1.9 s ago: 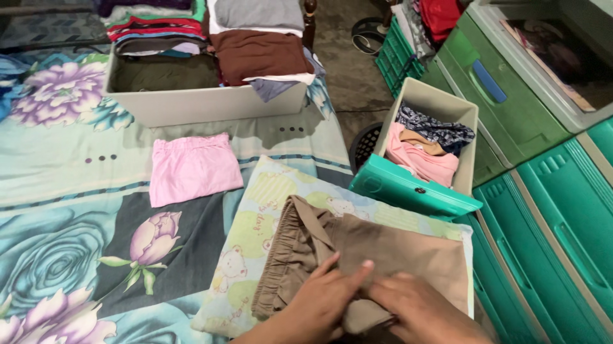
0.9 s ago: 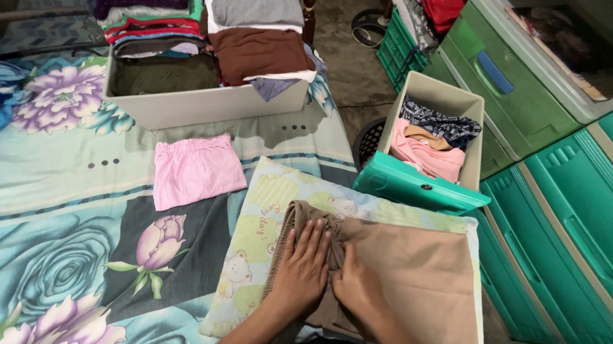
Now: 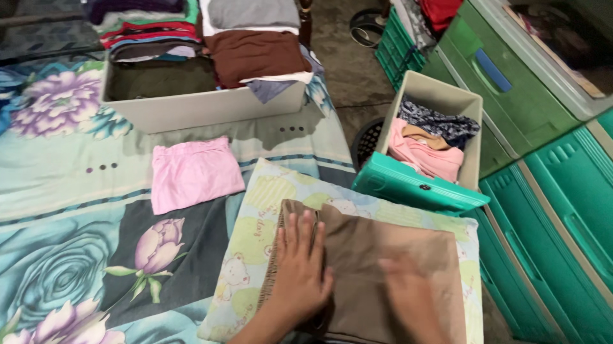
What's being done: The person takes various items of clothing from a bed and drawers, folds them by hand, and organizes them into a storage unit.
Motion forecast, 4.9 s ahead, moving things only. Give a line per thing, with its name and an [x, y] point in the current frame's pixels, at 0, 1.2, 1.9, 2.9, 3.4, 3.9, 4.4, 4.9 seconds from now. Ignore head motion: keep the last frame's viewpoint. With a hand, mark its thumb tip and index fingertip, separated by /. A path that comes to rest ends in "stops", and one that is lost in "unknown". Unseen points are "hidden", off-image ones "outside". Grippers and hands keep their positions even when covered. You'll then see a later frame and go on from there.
tan shorts: [364, 275] [321, 263] [327, 246] [316, 252] [306, 227] [207, 177] [210, 182] [193, 178]
left hand: [329, 270]/[321, 226] [282, 255]/[272, 227] [279, 256]/[259, 216] [277, 269]/[245, 238] [260, 207]/[237, 189] [165, 162]/[152, 157] [170, 167]/[162, 167] [248, 145]/[231, 120]
right hand: [389, 268]/[390, 259] [284, 255]/[281, 226] [351, 246]/[349, 232] [379, 276]/[380, 275] [339, 184]/[334, 179] [235, 150]/[245, 149] [239, 166]/[243, 154] [305, 176]/[296, 162]

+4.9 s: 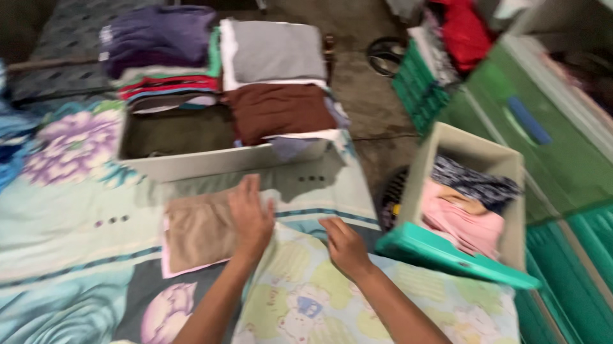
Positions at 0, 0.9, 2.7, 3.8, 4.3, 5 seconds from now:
pink top with white lace hem: [463, 224] [439, 219] outside outside outside outside
left hand: [271, 201]/[255, 177] [493, 239]/[493, 230] outside [304, 343]/[287, 312] [304, 340]/[287, 311] [307, 321]/[284, 282]
right hand: [330, 235]/[321, 221] [482, 254]/[486, 243] unknown

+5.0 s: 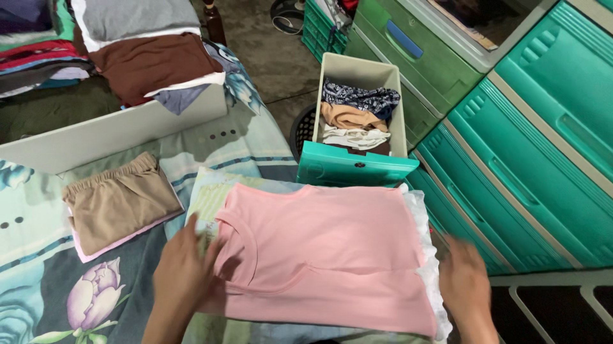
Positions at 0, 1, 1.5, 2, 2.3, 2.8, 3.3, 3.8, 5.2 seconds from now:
pink top with white lace hem: [324, 258] [325, 267] [324, 269] [322, 270] [328, 260] [282, 244] [285, 253] [269, 241] [157, 273]
left hand: [224, 240]/[196, 216] [231, 238]/[234, 232] [316, 273]/[315, 264] [351, 270]/[348, 245] [345, 272]/[340, 241] [226, 226]/[224, 231] [239, 265]/[234, 255] [222, 269]/[242, 252] [103, 297]/[73, 303]
right hand: [447, 262]/[445, 235] [423, 290]/[419, 278] [429, 283]/[425, 270] [413, 274]/[421, 268] [407, 270]/[405, 250] [263, 256]/[259, 229] [327, 266]/[335, 236] [270, 255]/[261, 236] [179, 246]/[177, 228]

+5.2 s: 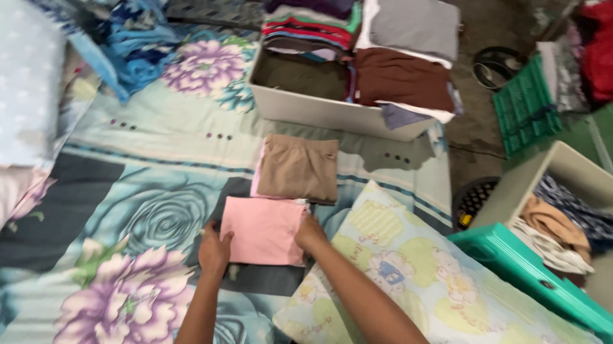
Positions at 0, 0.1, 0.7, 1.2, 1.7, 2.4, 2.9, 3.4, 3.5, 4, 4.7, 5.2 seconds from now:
navy paisley patterned garment: [575, 208] [575, 208] [575, 208] [573, 212] [564, 209] outside outside [489, 180] [473, 219] [436, 335] [436, 332] [449, 330]
left hand: [235, 231]/[216, 221] [248, 220]/[221, 202] [502, 235]/[511, 208] [532, 259]/[545, 249] [531, 260]/[546, 251] outside outside outside [540, 41]/[532, 37] outside [400, 243]/[399, 226] [361, 300]/[355, 269]
right hand: [299, 227]/[305, 212] [300, 212]/[309, 190] [548, 238]/[551, 230] [515, 189]/[539, 175] [526, 201]/[532, 184] [612, 213]/outside outside outside [596, 326]/outside outside [467, 332]/[491, 313] [417, 233]/[425, 221]

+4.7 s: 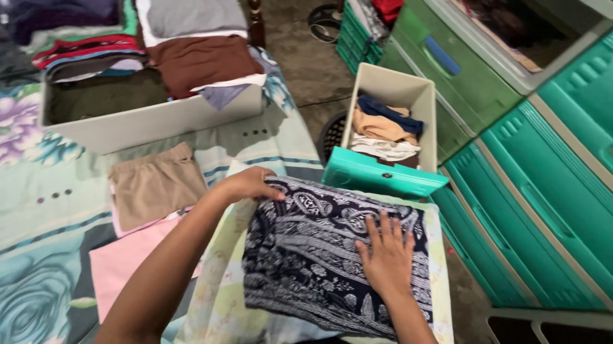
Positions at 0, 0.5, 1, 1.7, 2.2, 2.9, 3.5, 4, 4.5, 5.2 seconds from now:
navy paisley patterned garment: [335, 256] [335, 248] [329, 245] [334, 258] [327, 262] [324, 255] [287, 246] [291, 245] [280, 238] [221, 189]
left hand: [282, 201]/[280, 188] [262, 268]/[247, 245] [241, 299]/[237, 295] [320, 236]/[311, 207] [332, 226]/[324, 200] [335, 306]/[346, 231] [256, 236]/[253, 223] [250, 260]/[237, 260] [226, 258]/[231, 249] [173, 217]/[156, 204]
right hand: [357, 243]/[368, 217] [285, 186]/[290, 172] [270, 164]/[275, 166] [402, 237]/[410, 218] [414, 203]/[425, 206] [389, 288]/[400, 219] [274, 238]/[267, 211] [302, 182]/[308, 177] [304, 181]/[301, 184] [252, 151]/[249, 154]

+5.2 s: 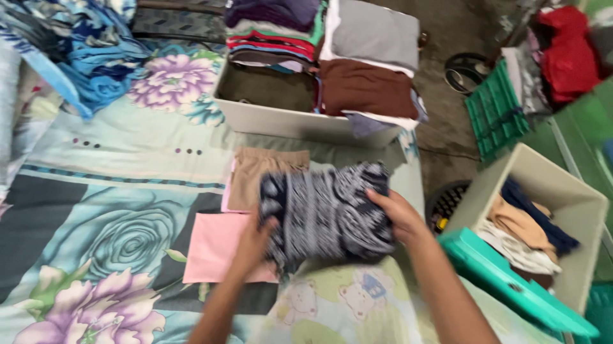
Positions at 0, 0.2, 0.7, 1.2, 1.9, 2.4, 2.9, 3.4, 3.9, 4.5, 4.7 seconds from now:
tan shorts: [263, 172] [263, 172] [263, 172] [263, 172] [263, 172] [263, 172] [263, 172] [263, 172] [277, 186] [276, 182] [289, 176]
navy paisley patterned garment: [326, 215] [279, 174] [346, 172] [363, 189] [390, 173] [382, 197] [366, 192] [365, 194] [377, 192] stops
left hand: [275, 221]/[264, 201] [236, 177]/[233, 160] [306, 170]/[300, 151] [335, 167]/[320, 167] [376, 164]/[393, 173] [333, 165]/[345, 178] [331, 177]/[322, 167] [332, 191]/[319, 172] [248, 183]/[231, 181] [253, 183]/[253, 184] [264, 177]/[266, 170]
right hand: [369, 193]/[362, 192] [318, 163]/[315, 162] [378, 162]/[375, 163] [400, 191]/[401, 199] [392, 180]/[388, 167] [334, 201]/[334, 183] [399, 194]/[411, 183] [389, 195]/[402, 183] [311, 193]/[317, 197] [307, 202]/[311, 205] [325, 187]/[321, 183]

